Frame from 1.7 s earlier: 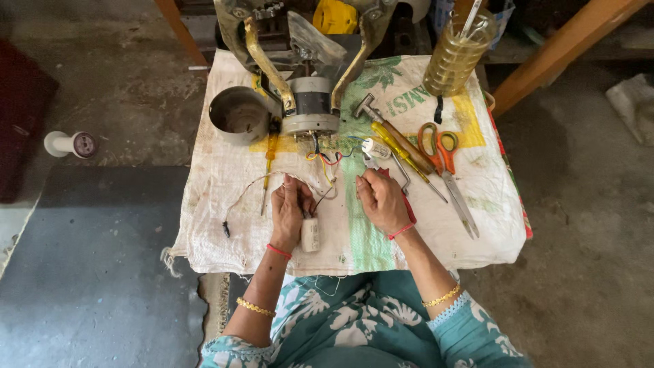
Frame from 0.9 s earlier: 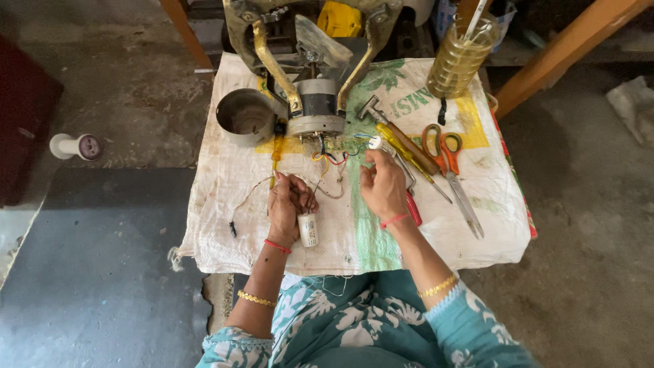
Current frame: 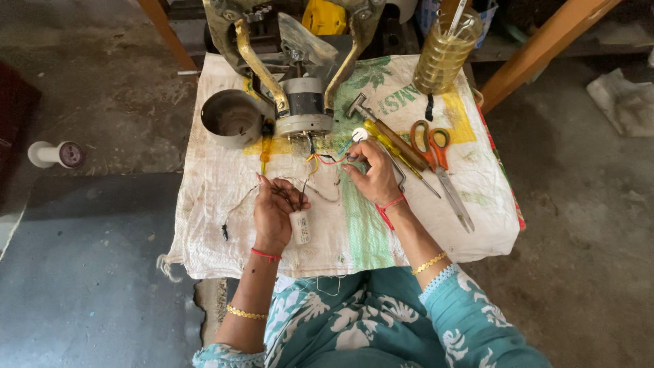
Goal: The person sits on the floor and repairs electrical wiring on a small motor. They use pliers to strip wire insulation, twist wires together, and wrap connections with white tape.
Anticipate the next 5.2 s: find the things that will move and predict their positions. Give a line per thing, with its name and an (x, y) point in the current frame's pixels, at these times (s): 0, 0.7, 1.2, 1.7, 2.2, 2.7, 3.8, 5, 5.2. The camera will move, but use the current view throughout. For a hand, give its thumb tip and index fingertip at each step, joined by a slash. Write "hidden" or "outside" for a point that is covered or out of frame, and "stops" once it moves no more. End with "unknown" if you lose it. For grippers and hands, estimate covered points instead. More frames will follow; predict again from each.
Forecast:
white capacitor with black leads: (299, 227) (268, 207) (272, 205) stops
white capacitor with blue leads: (361, 136) (352, 151) (349, 149) (347, 148) (340, 156) (335, 145) (342, 214) stops
bunch of colored motor wires: (335, 159) (332, 162) (331, 164) (340, 162) (329, 168) (324, 167) (331, 173) stops
left hand: (257, 178)/(287, 189) (223, 187)/(261, 184) (325, 204)/(316, 193) (340, 167)/(340, 159) (332, 175)/(325, 175) (320, 178)/(302, 144) (327, 198)/(324, 180) (333, 181)/(335, 175) (333, 180)/(335, 175)
right hand: (346, 167)/(355, 157) (348, 161)/(355, 148) (343, 167)/(351, 152) (349, 167)/(350, 149) (344, 170)/(342, 144) (334, 152)/(338, 134) (352, 183)/(349, 168) (339, 177)/(342, 172) (340, 176)/(343, 173)

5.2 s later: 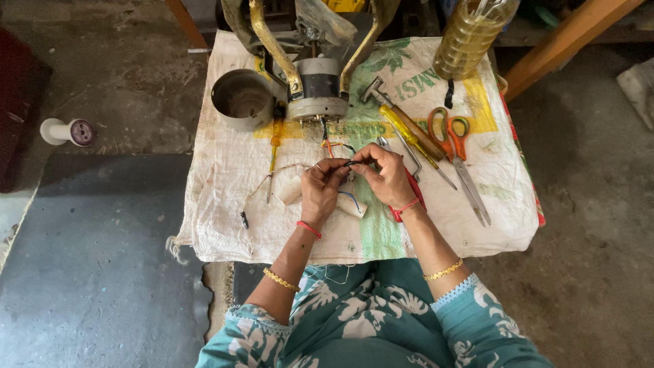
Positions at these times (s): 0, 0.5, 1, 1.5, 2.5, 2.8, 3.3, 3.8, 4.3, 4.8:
left hand: (345, 170)/(348, 164) (345, 168)/(349, 163) (350, 172)/(331, 146) (333, 181)/(321, 167) (316, 159)/(319, 156) (250, 133)/(252, 131) (274, 141)/(274, 139) (347, 176)/(340, 160) (350, 166)/(352, 162) (340, 166)/(343, 169)
right hand: (353, 166)/(356, 162) (354, 164)/(358, 162) (359, 160)/(359, 157) (365, 154)/(360, 151) (365, 156)/(359, 153) (366, 155)/(360, 152) (365, 155)/(360, 152) (366, 163)/(361, 157) (370, 164)/(363, 162) (356, 168)/(358, 165)

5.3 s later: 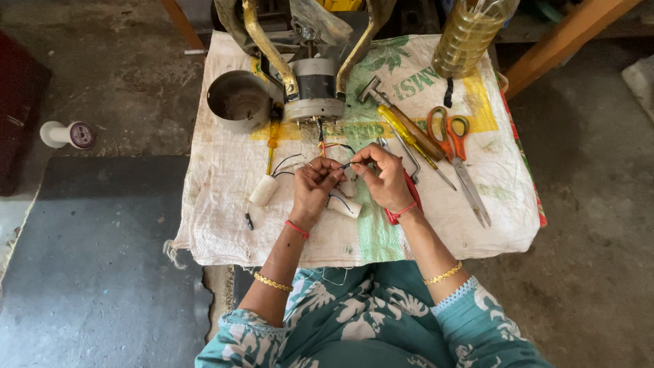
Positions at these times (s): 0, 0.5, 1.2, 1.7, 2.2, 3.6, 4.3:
red-handled pliers: (409, 185) (409, 185) (409, 185) (378, 181) (384, 192) (371, 175) (374, 176)
right hand: (354, 165)/(357, 163) (352, 168)/(355, 156) (351, 166)/(352, 160) (373, 196)/(392, 179) (407, 208)/(399, 190) (392, 180)/(392, 167) (395, 179)/(395, 164)

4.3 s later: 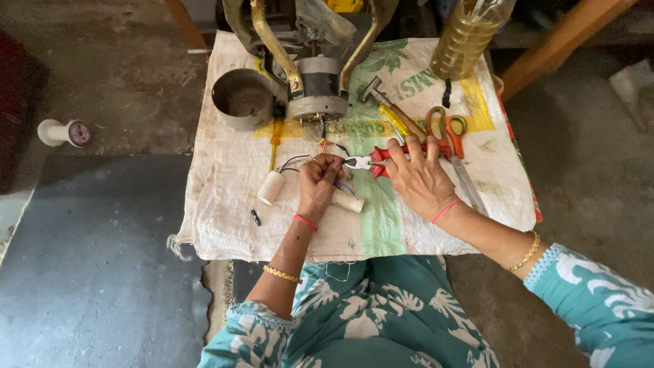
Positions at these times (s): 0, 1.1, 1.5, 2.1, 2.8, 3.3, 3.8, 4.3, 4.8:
red-handled pliers: (384, 162) (389, 158) (387, 164) (386, 162) (385, 165) (383, 165) (382, 174) (397, 182) (375, 197)
right hand: (398, 174)/(397, 159) (408, 171)/(397, 159) (403, 175)/(399, 168) (400, 173)/(399, 166) (399, 173)/(403, 165) (397, 175)/(404, 171) (400, 190)/(396, 184) (407, 208)/(389, 200) (392, 218)/(374, 213)

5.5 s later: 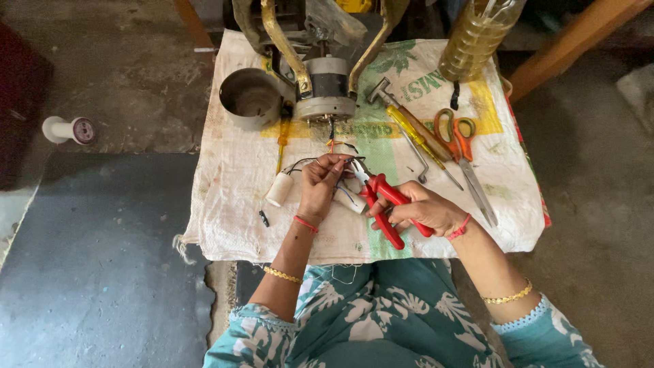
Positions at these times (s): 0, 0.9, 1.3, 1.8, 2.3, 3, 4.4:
red-handled pliers: (381, 196) (386, 195) (383, 194) (385, 193) (387, 195) (383, 190) (397, 169)
right hand: (393, 218)/(375, 213) (395, 220)/(382, 217) (392, 220)/(380, 217) (393, 219)/(384, 217) (394, 219)/(383, 218) (390, 209)/(398, 204) (419, 183)/(407, 169)

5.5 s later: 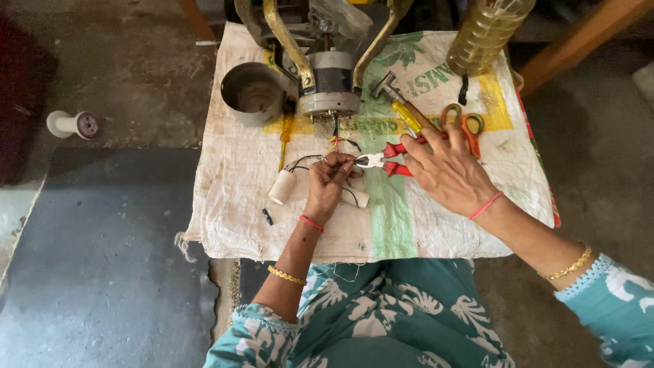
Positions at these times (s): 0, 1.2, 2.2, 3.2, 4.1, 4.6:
red-handled pliers: (396, 159) (401, 164) (403, 176) (411, 171) stops
right hand: (415, 171)/(414, 159) (414, 172)/(417, 164) (423, 185)/(413, 181) (361, 163)/(360, 159) (412, 139)/(420, 126) (420, 153)/(432, 141)

